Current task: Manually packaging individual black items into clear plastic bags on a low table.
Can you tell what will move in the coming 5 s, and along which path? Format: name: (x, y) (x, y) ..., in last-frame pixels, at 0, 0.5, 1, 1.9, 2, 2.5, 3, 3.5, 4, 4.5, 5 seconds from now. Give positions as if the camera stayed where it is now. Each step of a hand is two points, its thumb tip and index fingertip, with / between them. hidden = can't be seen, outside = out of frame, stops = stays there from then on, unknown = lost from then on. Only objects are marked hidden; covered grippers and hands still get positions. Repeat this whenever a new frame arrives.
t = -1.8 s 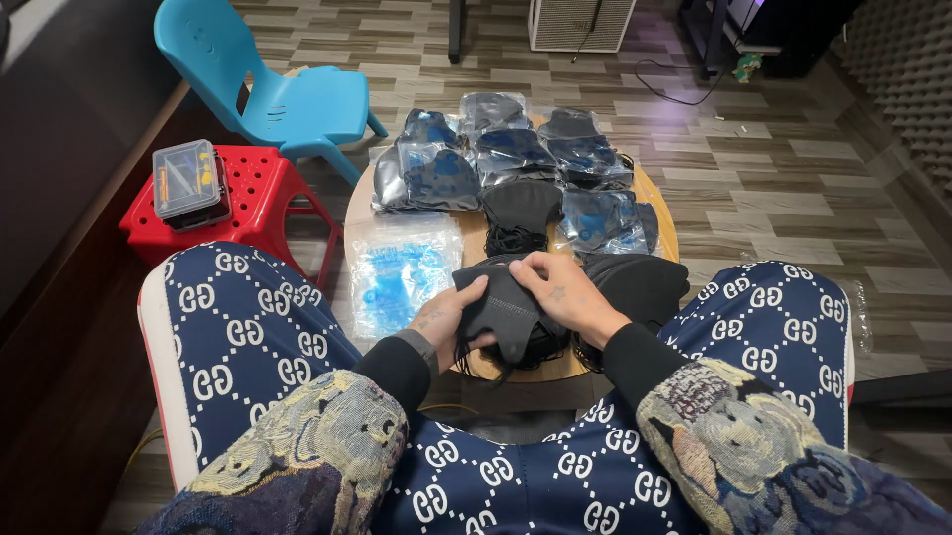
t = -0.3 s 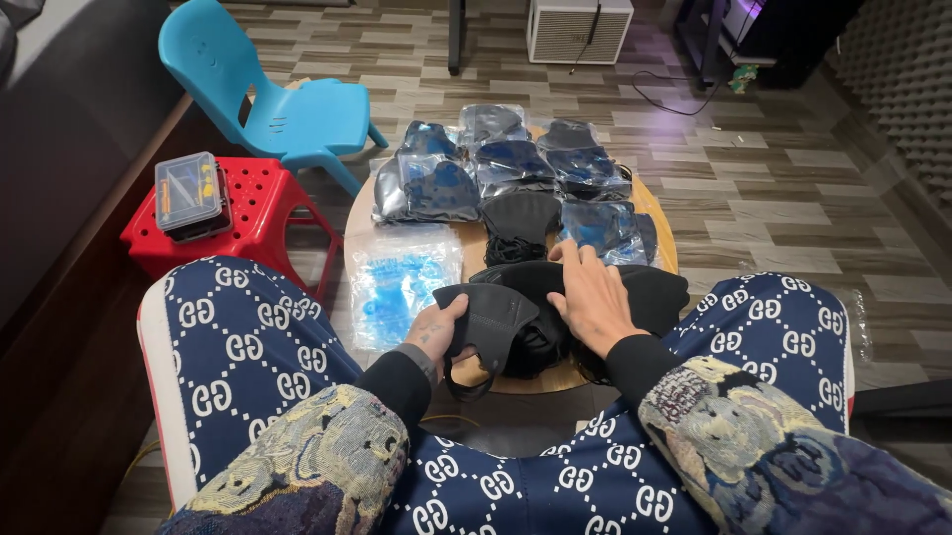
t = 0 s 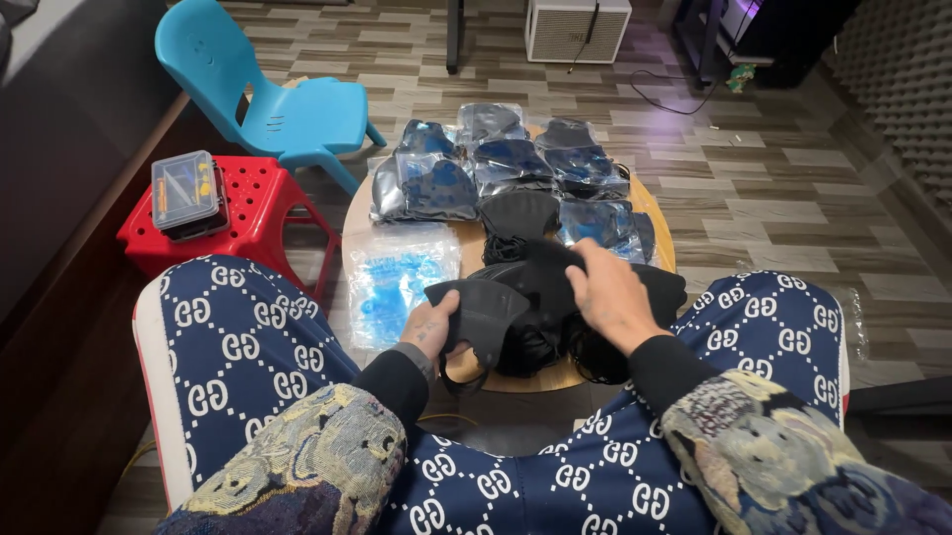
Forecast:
bunch of black face masks: (480, 314) (473, 321) (497, 324) (506, 316) (505, 316) (491, 312) (474, 311) (476, 311) (474, 310) (482, 322) (495, 324)
black face mask: (544, 279) (508, 329) (504, 320) hidden hidden hidden hidden hidden hidden hidden hidden
black face mask: hidden hidden hidden hidden hidden hidden (525, 287) (525, 287) (533, 292) (493, 311) (503, 316)
left hand: (463, 285)/(451, 299) (472, 283)/(467, 299) (470, 268)/(476, 294) (462, 268)/(477, 263) (464, 266)/(479, 263) (481, 292)/(466, 304) (462, 292)/(450, 304) (462, 291)/(449, 306) (462, 292)/(447, 305) (493, 290)/(483, 299) (465, 250)/(479, 287)
right hand: (572, 271)/(573, 255) (526, 294)/(507, 299) (520, 295)/(529, 290) (522, 277)/(520, 307) (519, 277)/(518, 309) (522, 280)/(524, 300) (539, 309)/(545, 271) (542, 293)/(559, 266) (551, 267)/(551, 261) (518, 287)/(514, 283) (526, 285)/(528, 284)

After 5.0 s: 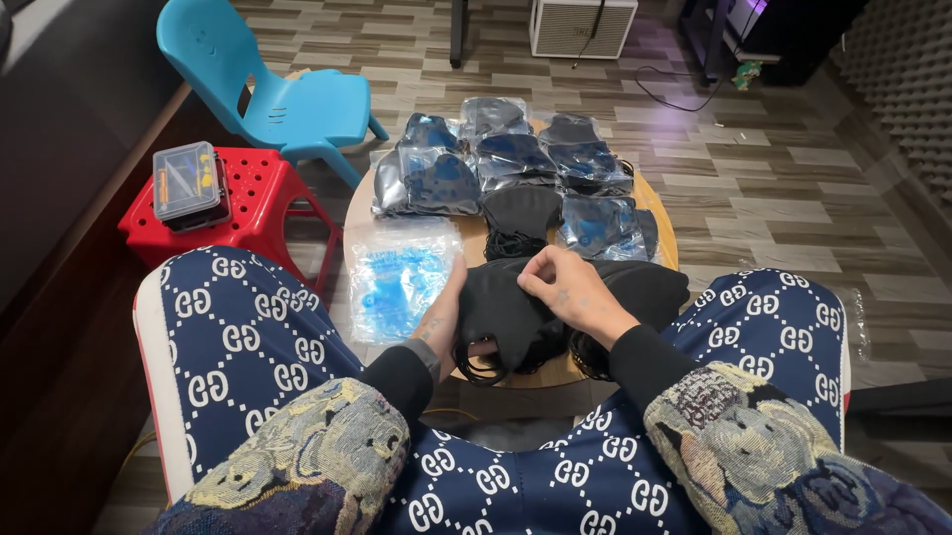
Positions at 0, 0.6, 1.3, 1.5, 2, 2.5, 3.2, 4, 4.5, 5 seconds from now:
black face mask: hidden hidden hidden hidden (531, 277) (536, 283) (494, 304) hidden hidden hidden
left hand: (466, 241)/(479, 280) (456, 251)/(476, 244) (492, 268)/(491, 287) (476, 283)/(470, 297) (465, 282)/(453, 291) (464, 283)/(451, 291) (487, 281)/(475, 279) (473, 265)/(470, 282) (456, 255)/(477, 248) (483, 286)/(478, 303)
right hand: (527, 278)/(528, 277) (528, 272)/(523, 295) (520, 266)/(518, 285) (529, 263)/(532, 287) (545, 295)/(555, 254) (550, 280)/(557, 264) (518, 278)/(518, 273) (520, 270)/(518, 291) (523, 272)/(512, 293) (514, 266)/(514, 288)

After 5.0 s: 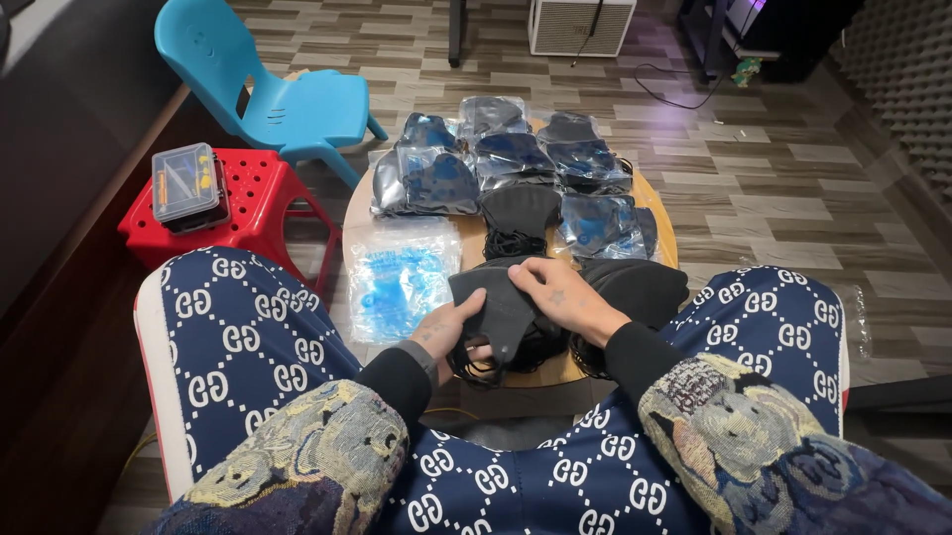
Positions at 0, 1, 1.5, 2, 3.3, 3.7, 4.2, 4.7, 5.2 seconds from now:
bunch of black face masks: (497, 309) (482, 311) (475, 306) (483, 313) (504, 305) (503, 307) (503, 307) (484, 313) (487, 312)
black face mask: hidden (532, 280) (543, 282) (495, 303) hidden hidden hidden hidden hidden
left hand: (481, 286)/(477, 302) (468, 294)/(459, 306) (456, 287)/(449, 300) (494, 291)/(488, 289) (455, 254)/(482, 250) (452, 250)/(478, 254) (494, 271)/(482, 292) (468, 297)/(458, 303) (472, 295)/(462, 301)
right hand: (512, 266)/(513, 287) (549, 283)/(564, 257) (581, 254)/(576, 245) (524, 291)/(528, 280) (525, 275)/(516, 300) (520, 274)/(510, 296) (521, 265)/(523, 292) (548, 286)/(551, 267) (553, 286)/(564, 257)

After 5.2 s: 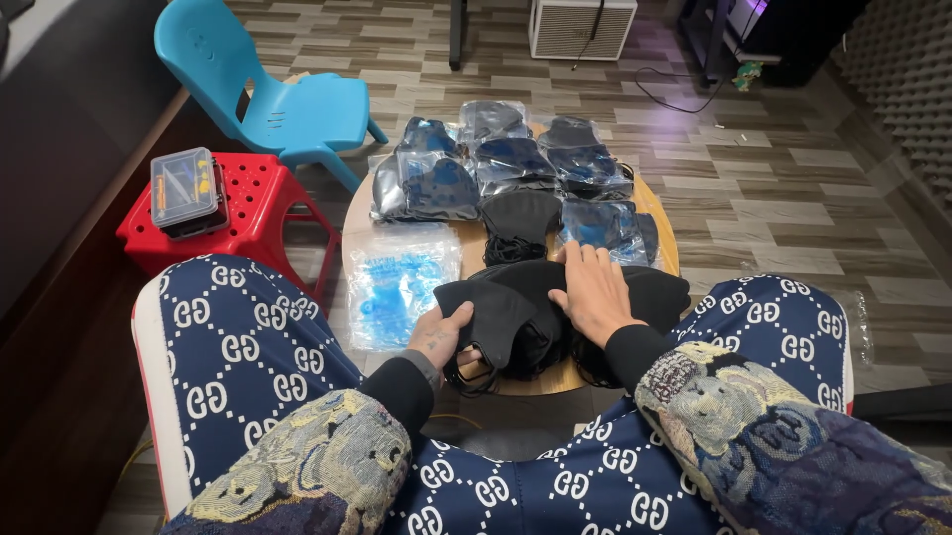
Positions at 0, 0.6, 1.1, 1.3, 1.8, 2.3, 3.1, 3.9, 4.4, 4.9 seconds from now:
black face mask: (534, 282) (535, 286) (548, 292) (546, 293) (490, 310) (504, 312) hidden hidden hidden hidden
left hand: (473, 300)/(462, 307) (471, 301)/(461, 308) (463, 295)/(453, 304) (459, 294)/(448, 303) (480, 297)/(473, 293) (457, 256)/(468, 284) (446, 249)/(475, 246) (447, 255)/(477, 257) (488, 292)/(483, 307) (469, 292)/(457, 307)
right hand: (554, 292)/(565, 263) (560, 278)/(566, 268) (578, 263)/(580, 266) (581, 264)/(582, 268) (524, 297)/(528, 286) (530, 290)/(538, 290) (524, 273)/(513, 296) (523, 274)/(510, 298) (518, 276)/(520, 301) (552, 302)/(560, 263)

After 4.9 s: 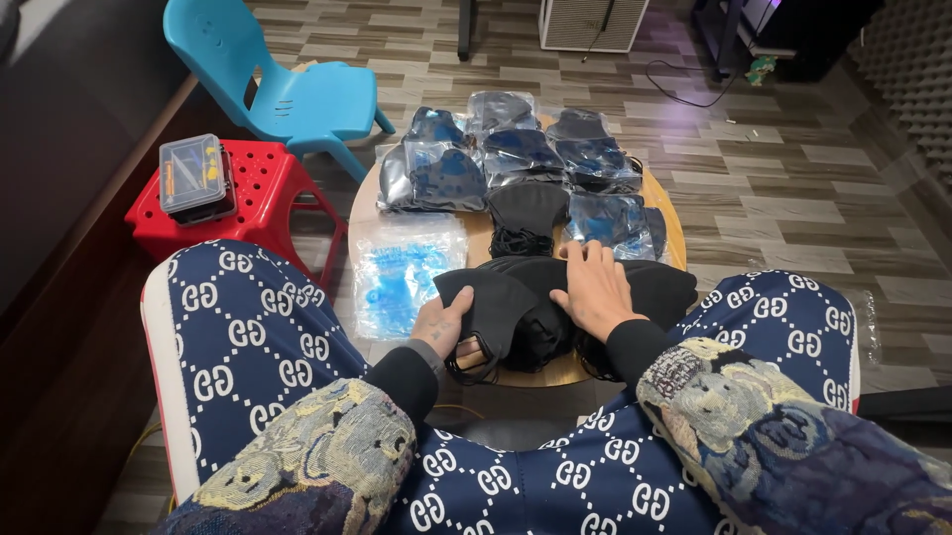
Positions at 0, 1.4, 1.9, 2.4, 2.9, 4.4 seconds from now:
bunch of black face masks: (488, 306) (463, 285) (495, 309) (505, 310) (515, 302) (510, 302)
black face mask: (535, 278) (521, 305) (507, 302) (512, 303) hidden hidden
left hand: (474, 283)/(462, 298) (473, 276)/(464, 288) (497, 278)/(487, 287) (471, 232)/(480, 274) (474, 254)/(486, 266) (460, 250)/(479, 250)
right hand: (557, 294)/(567, 255) (548, 273)/(536, 277) (537, 287)/(543, 285) (536, 286)/(544, 283) (534, 266)/(534, 292) (526, 261)/(528, 295)

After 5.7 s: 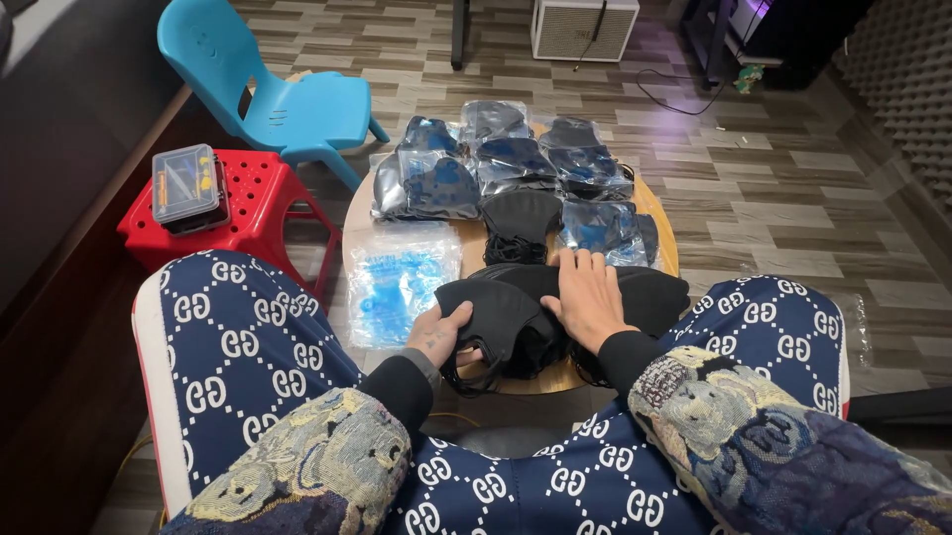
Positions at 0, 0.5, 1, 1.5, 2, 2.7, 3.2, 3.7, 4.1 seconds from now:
bunch of black face masks: (489, 317) (482, 312) (456, 294) (494, 314) (509, 312) (509, 310) (508, 313) (470, 305) (472, 305)
black face mask: (533, 284) (538, 290) (510, 302) (505, 305) hidden hidden hidden hidden hidden
left hand: (468, 300)/(457, 304) (459, 297)/(446, 305) (477, 287)/(461, 292) (492, 280)/(479, 286) (489, 284)/(490, 294) (461, 260)/(484, 252) (501, 282)/(489, 298) (464, 295)/(453, 303) (462, 295)/(449, 301)
right hand: (547, 299)/(559, 266) (563, 266)/(563, 259) (542, 272)/(535, 273) (533, 288)/(545, 288) (524, 277)/(530, 290) (524, 271)/(520, 302) (520, 277)/(520, 294) (541, 301)/(553, 274) (546, 301)/(554, 273)

